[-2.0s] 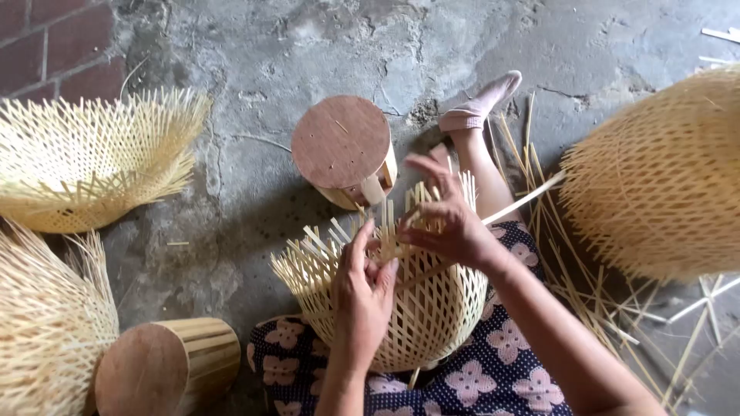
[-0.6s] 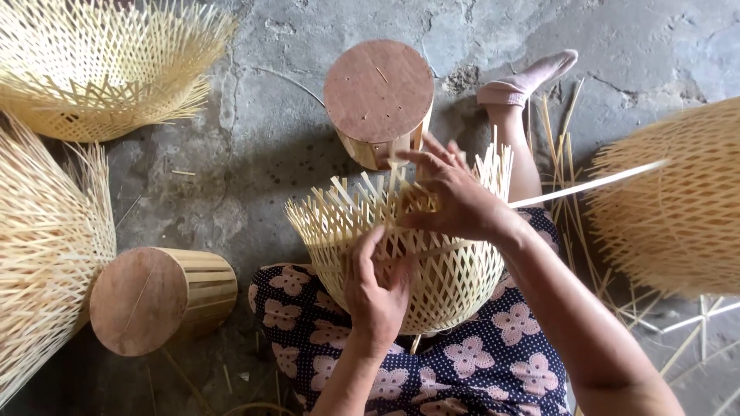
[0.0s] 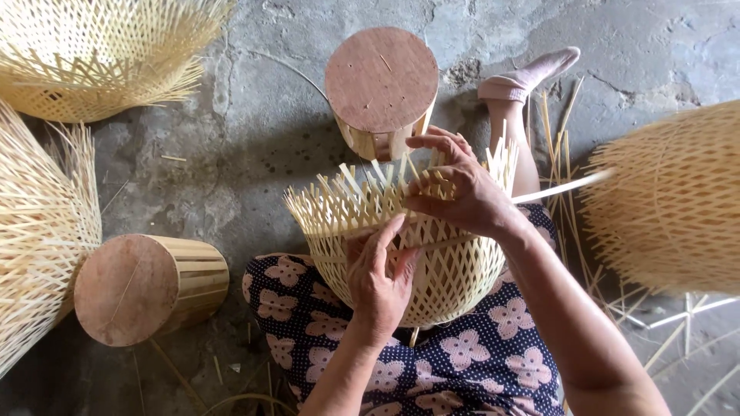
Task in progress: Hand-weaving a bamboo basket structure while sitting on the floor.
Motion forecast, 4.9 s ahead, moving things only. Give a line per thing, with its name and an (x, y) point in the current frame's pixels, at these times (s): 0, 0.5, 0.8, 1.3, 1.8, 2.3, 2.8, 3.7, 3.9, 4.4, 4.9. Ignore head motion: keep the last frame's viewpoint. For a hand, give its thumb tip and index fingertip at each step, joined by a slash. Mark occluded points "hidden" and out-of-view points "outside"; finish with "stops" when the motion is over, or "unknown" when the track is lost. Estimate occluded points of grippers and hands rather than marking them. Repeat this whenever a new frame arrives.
partly woven bamboo basket: (405, 245) (412, 230) (416, 221) (399, 238) (403, 240) (409, 226) (415, 239) (418, 230) (417, 229) (425, 219) (425, 219)
long flat bamboo strip: (526, 199) (537, 186) (537, 186) (537, 186) (537, 186) (548, 192) (551, 212) (530, 148) (543, 183) (545, 192) (527, 184)
left hand: (421, 250)/(398, 217) (363, 244)/(344, 228) (277, 224)/(266, 205) (294, 247)/(304, 239) (294, 253)/(312, 249) (398, 221)/(395, 203) (419, 233)/(413, 223) (423, 218)/(406, 221) (410, 211)/(405, 203) (413, 218)/(414, 208) (417, 219)/(408, 206)
right hand: (408, 211)/(414, 199) (573, 148)/(593, 126) (539, 180)/(531, 173) (529, 200)/(516, 174) (508, 207)/(520, 181) (495, 197)/(505, 176) (444, 208)/(454, 183) (478, 228)/(476, 221) (487, 199)/(480, 188) (488, 196)/(489, 196) (479, 193)/(479, 181)

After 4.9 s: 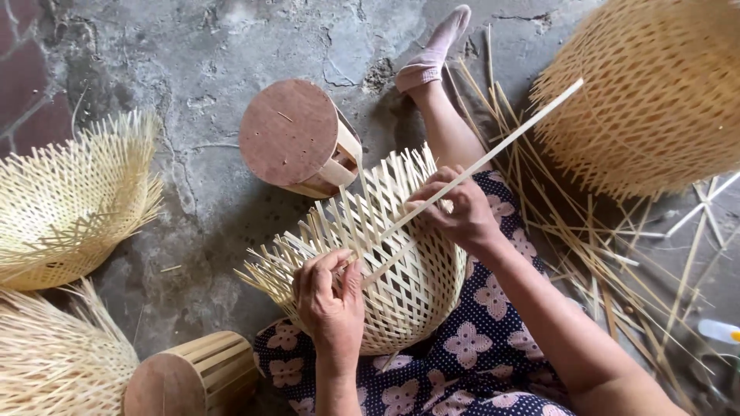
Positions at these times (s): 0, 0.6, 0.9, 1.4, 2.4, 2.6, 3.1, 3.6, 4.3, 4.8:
partly woven bamboo basket: (368, 260) (367, 260) (364, 258) (362, 256) (372, 256) (373, 255) (367, 259) (369, 259) (364, 272) (361, 275)
long flat bamboo strip: (468, 172) (491, 160) (499, 156) (453, 166) (472, 166) (470, 168) (459, 173) (457, 174) (453, 185) (438, 190)
left hand: (360, 263)/(346, 256) (361, 265)/(347, 258) (359, 264)/(345, 258) (361, 263)/(351, 255) (360, 276)/(383, 239) (361, 274)/(386, 239) (366, 272)/(387, 241) (364, 272)/(387, 241) (363, 270)/(375, 248) (379, 264)/(369, 257)
right hand: (416, 208)/(414, 195) (387, 216)/(391, 194) (378, 217)/(388, 204) (435, 200)/(425, 186) (402, 218)/(395, 204) (389, 221)/(385, 209) (386, 233)/(386, 222) (387, 240)/(388, 227) (371, 236)/(372, 227) (371, 252)/(370, 238)

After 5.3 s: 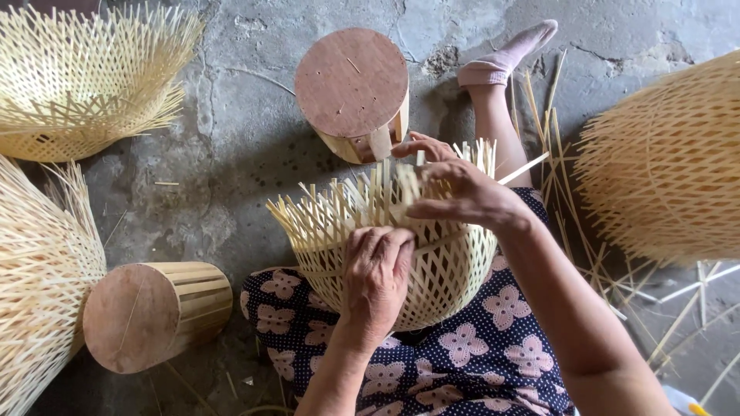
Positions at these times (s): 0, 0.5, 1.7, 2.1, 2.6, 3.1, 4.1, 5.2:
partly woven bamboo basket: (393, 245) (391, 246) (371, 229) (378, 224) (379, 226) (384, 224) (389, 215) (388, 217)
long flat bamboo strip: (504, 180) (506, 187) (475, 169) (475, 169) (489, 173) (506, 182) (488, 171) (506, 167)
left hand: (411, 244)/(406, 236) (414, 251)/(407, 237) (282, 260)/(281, 260) (279, 261)/(290, 268) (386, 228)/(380, 213) (396, 220)/(390, 211) (397, 223)/(392, 203) (393, 212)/(383, 187)
right hand: (409, 222)/(409, 202) (395, 221)/(403, 210) (483, 177)/(476, 167) (474, 187)/(483, 164) (467, 197)/(469, 178) (412, 203)/(419, 176) (458, 194)/(467, 177) (415, 195)/(430, 171)

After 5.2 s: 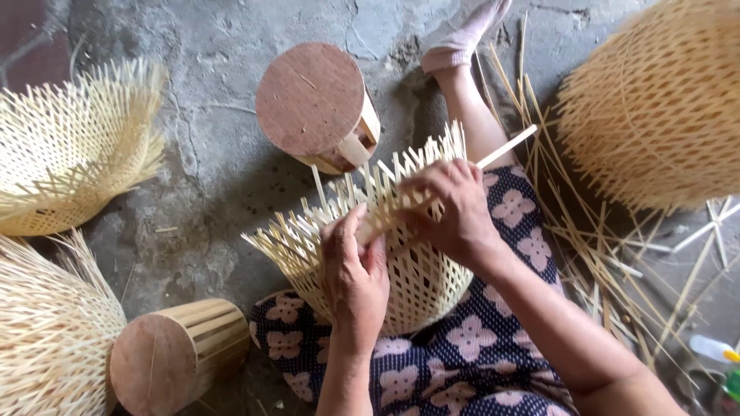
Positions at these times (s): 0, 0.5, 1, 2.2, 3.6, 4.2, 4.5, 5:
long flat bamboo strip: (481, 164) (482, 158) (472, 170) (477, 174) (475, 178) (473, 174) (484, 175) (485, 172)
left hand: (377, 232)/(360, 209) (390, 229)/(373, 219) (389, 231)/(381, 227) (381, 237)/(378, 239) (361, 251)/(342, 224) (370, 256)/(365, 254) (368, 248)/(352, 242) (282, 296)/(302, 284)
right hand: (395, 209)/(406, 181) (401, 213)/(398, 201) (395, 211)/(397, 201) (373, 227)/(377, 206) (377, 241)/(369, 224) (379, 242)/(383, 227) (385, 231)/(388, 189) (478, 168)/(476, 156)

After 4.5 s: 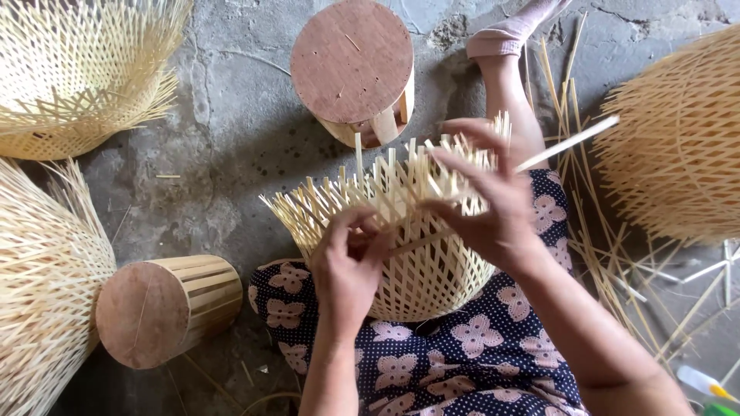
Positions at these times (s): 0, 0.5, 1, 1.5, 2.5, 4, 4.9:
long flat bamboo strip: (523, 166) (514, 165) (514, 165) (465, 172) (482, 169) (469, 174) (474, 172)
left hand: (388, 224)/(373, 215) (281, 263)/(304, 253) (304, 238)/(331, 229) (335, 246)/(327, 241) (379, 227)/(374, 223) (376, 220)/(373, 210) (378, 221)/(375, 212)
right hand: (416, 208)/(430, 162) (510, 160)/(505, 148) (505, 176)/(510, 142) (488, 182)/(497, 158) (386, 216)/(407, 200) (457, 182)/(455, 159) (437, 183)/(439, 174)

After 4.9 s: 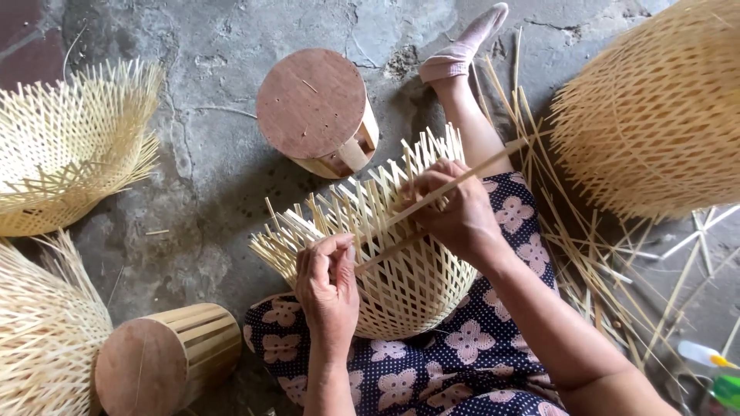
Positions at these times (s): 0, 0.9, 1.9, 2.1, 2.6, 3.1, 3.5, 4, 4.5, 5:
partly woven bamboo basket: (375, 243) (374, 244) (382, 243) (378, 246) (371, 254) (366, 260) (367, 261) (369, 262) stops
long flat bamboo strip: (445, 187) (433, 200) (430, 203) (413, 207) (412, 212) (415, 212) (413, 214) (415, 214) (414, 217) (422, 216)
left hand: (354, 249)/(350, 240) (356, 250)/(353, 243) (356, 252)/(349, 241) (354, 251)/(348, 242) (354, 253)/(348, 245) (354, 255)/(349, 247) (356, 255)/(351, 247) (358, 254)/(354, 246) (362, 254)/(353, 245) (378, 249)/(369, 251)
right hand: (404, 204)/(406, 196) (447, 229)/(436, 209) (435, 198)/(444, 178) (402, 213)/(397, 200) (388, 218)/(385, 199) (389, 227)/(395, 217) (386, 236)/(390, 215) (382, 230)/(382, 206) (380, 225)/(384, 208) (377, 238)/(383, 216)

